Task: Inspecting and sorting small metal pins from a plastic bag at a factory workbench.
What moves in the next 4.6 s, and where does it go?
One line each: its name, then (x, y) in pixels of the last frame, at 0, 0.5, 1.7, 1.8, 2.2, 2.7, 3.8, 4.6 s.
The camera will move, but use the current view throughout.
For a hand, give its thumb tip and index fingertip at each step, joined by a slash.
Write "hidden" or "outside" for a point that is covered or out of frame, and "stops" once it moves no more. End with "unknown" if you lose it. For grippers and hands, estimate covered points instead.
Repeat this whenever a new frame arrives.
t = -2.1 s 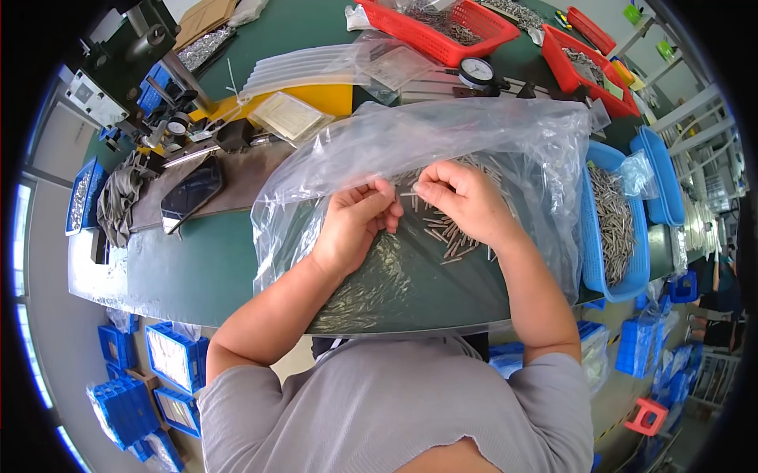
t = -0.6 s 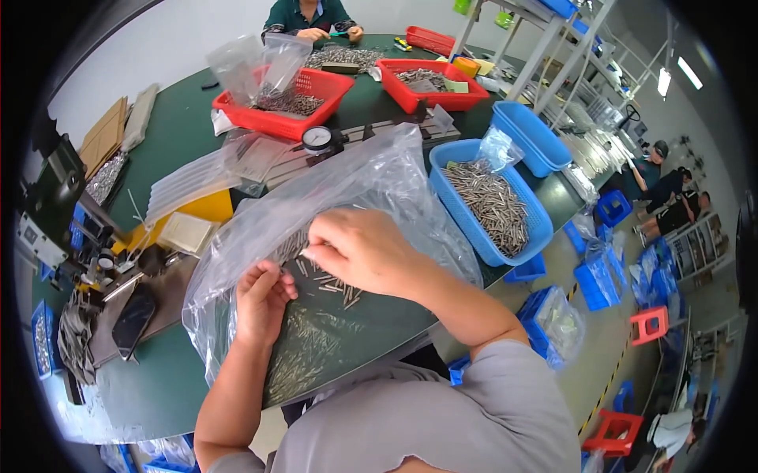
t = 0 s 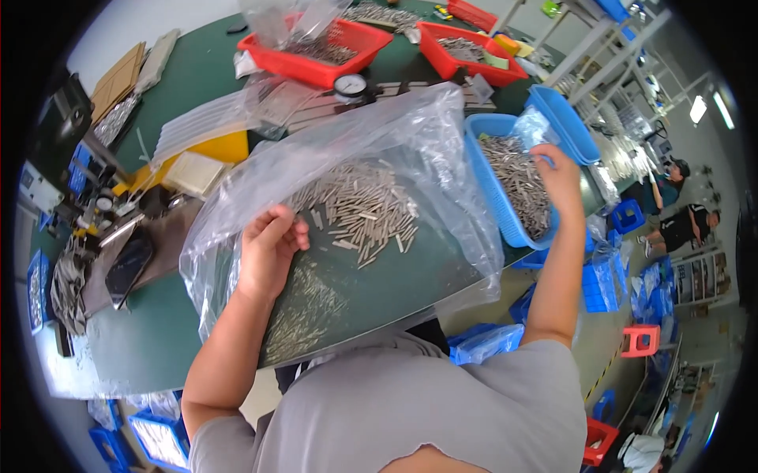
small metal ring gauge: hidden hidden (284, 216) (286, 217) (263, 205) (259, 204) (299, 219) hidden
right hand: (537, 159)/(535, 152) (368, 250)/(360, 232) (323, 227)/(325, 222) (325, 226)/(328, 219) (309, 232)/(304, 217) (325, 234)/(322, 226) (319, 204)/(314, 200) (312, 204)/(310, 209)

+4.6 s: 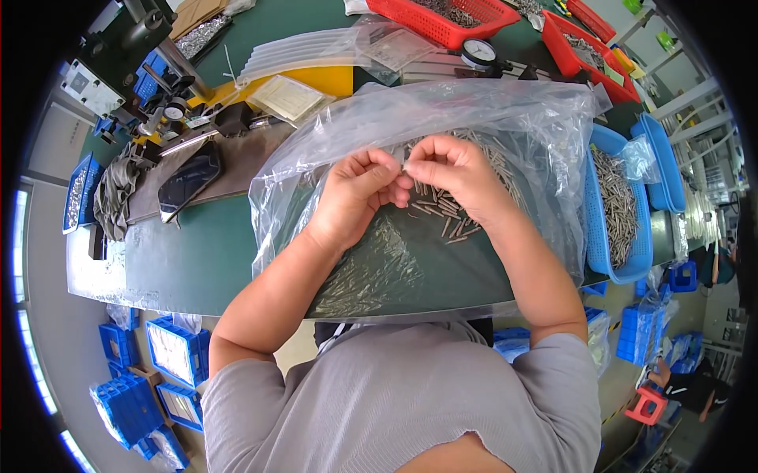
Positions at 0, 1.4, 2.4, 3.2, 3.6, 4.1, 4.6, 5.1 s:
small metal pin: hidden hidden hidden (407, 164) (409, 169) (410, 181) (405, 176) hidden
left hand: (390, 162)/(396, 168) (390, 163)/(394, 168) (384, 158)/(390, 163) (383, 160)/(388, 163) (389, 164)/(394, 168) (401, 173)/(404, 176) (394, 169)/(399, 171) (383, 160)/(389, 165)
right hand: (418, 161)/(413, 166) (419, 162)/(425, 162) (451, 127)/(437, 133) (425, 167)/(429, 162) (421, 160)/(425, 159) (413, 167)/(414, 168) (413, 165)/(413, 173) (447, 135)/(437, 140)

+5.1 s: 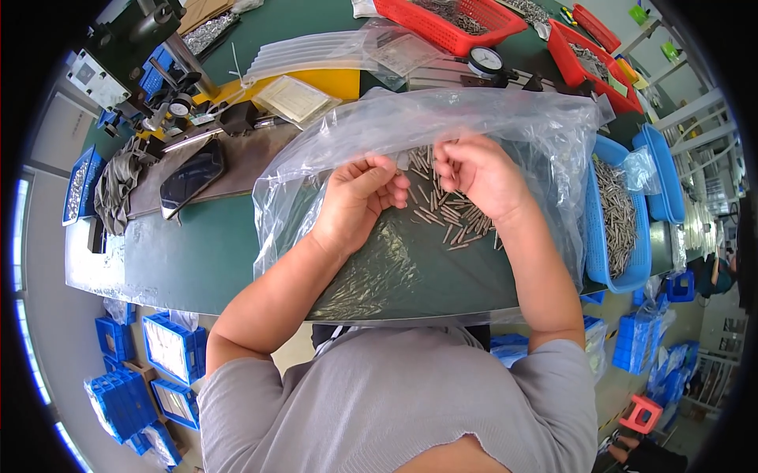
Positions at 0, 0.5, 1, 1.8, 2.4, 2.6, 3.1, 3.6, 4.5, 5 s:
right hand: (452, 142)/(442, 146) (431, 177)/(433, 171) (428, 165)/(429, 165) (413, 178)/(415, 181) (424, 179)/(427, 180) (419, 191)/(428, 182) (426, 158)/(426, 157) (414, 173)/(413, 177) (431, 191)/(434, 181) (428, 170)/(432, 171)

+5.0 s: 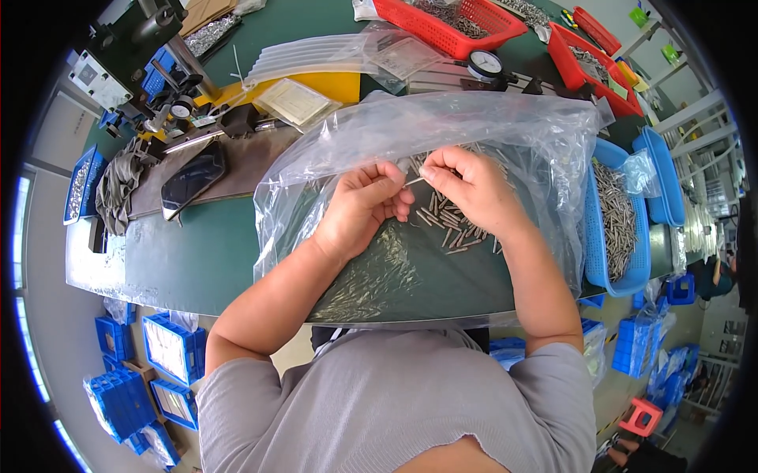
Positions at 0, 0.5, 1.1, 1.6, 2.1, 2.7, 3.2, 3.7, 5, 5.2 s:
right hand: (427, 174)/(432, 175) (411, 185)/(418, 190) (419, 178)/(423, 188) (416, 176)/(419, 189) (448, 150)/(442, 155) (427, 214)/(429, 204) (421, 197)/(420, 194) (431, 165)/(426, 167) (595, 170)/(603, 170) (625, 192)/(628, 190)

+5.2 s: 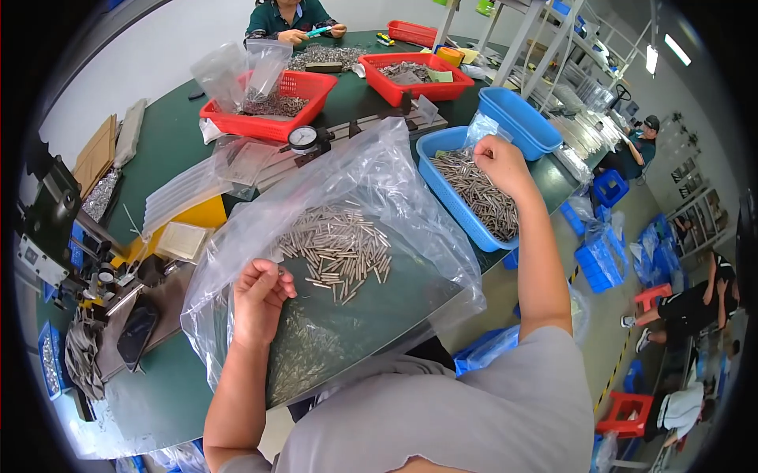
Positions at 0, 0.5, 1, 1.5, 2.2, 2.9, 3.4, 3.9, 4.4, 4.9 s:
small metal pin: hidden hidden hidden hidden hidden (311, 296) (295, 258) (289, 265) (293, 257) hidden
small metal ring gauge: hidden hidden (277, 269) (287, 273) (283, 271) (279, 269) (286, 272) (286, 273) (280, 269) (256, 266)
left hand: (271, 268)/(274, 270) (270, 267)/(273, 267) (268, 266)/(272, 266) (277, 267)/(283, 271) (280, 273)/(283, 273) (269, 267)/(275, 268) (276, 268)/(281, 270) (277, 271)/(282, 271) (270, 267)/(275, 269) (246, 263)/(252, 264)
right hand: (475, 158)/(477, 155) (419, 198)/(416, 189) (311, 280)/(314, 272) (300, 245)/(300, 248) (294, 272)/(294, 271) (320, 287)/(325, 277) (303, 248)/(301, 249) (297, 257)/(295, 256) (301, 246)/(300, 249) (291, 272)/(283, 263)

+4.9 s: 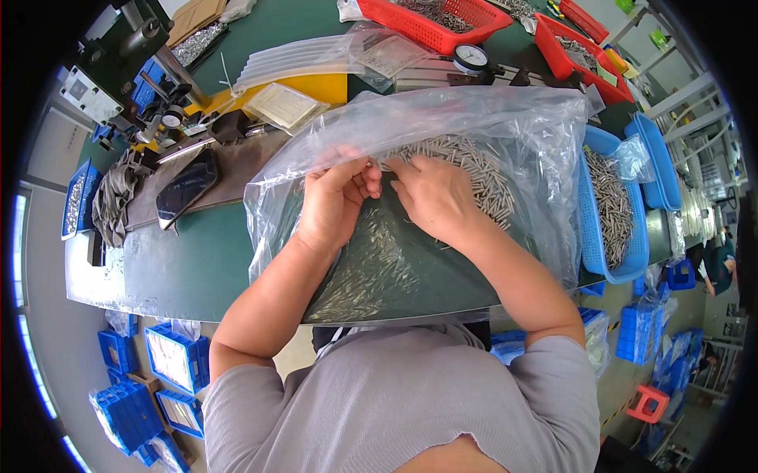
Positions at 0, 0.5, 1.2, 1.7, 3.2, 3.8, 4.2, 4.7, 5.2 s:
small metal pin: hidden hidden hidden hidden (411, 220) (414, 185) (414, 182) hidden hidden
small metal ring gauge: (370, 163) (371, 165) (391, 174) (400, 188) (393, 177) (405, 189) (405, 188) (392, 176) (399, 183)
left hand: (359, 155)/(365, 160) (362, 160)/(363, 160) (379, 169)/(385, 168) (393, 176)/(400, 181) (383, 169)/(388, 174) (396, 182)/(398, 183) (395, 179)/(398, 183) (383, 169)/(388, 175) (391, 174)/(394, 180)
right hand: (399, 187)/(394, 173) (411, 209)/(411, 200) (418, 215)/(421, 207) (426, 177)/(425, 176) (422, 216)/(424, 207) (424, 181)/(426, 181) (431, 173)/(428, 176) (425, 192)/(430, 185) (430, 177)/(431, 176)

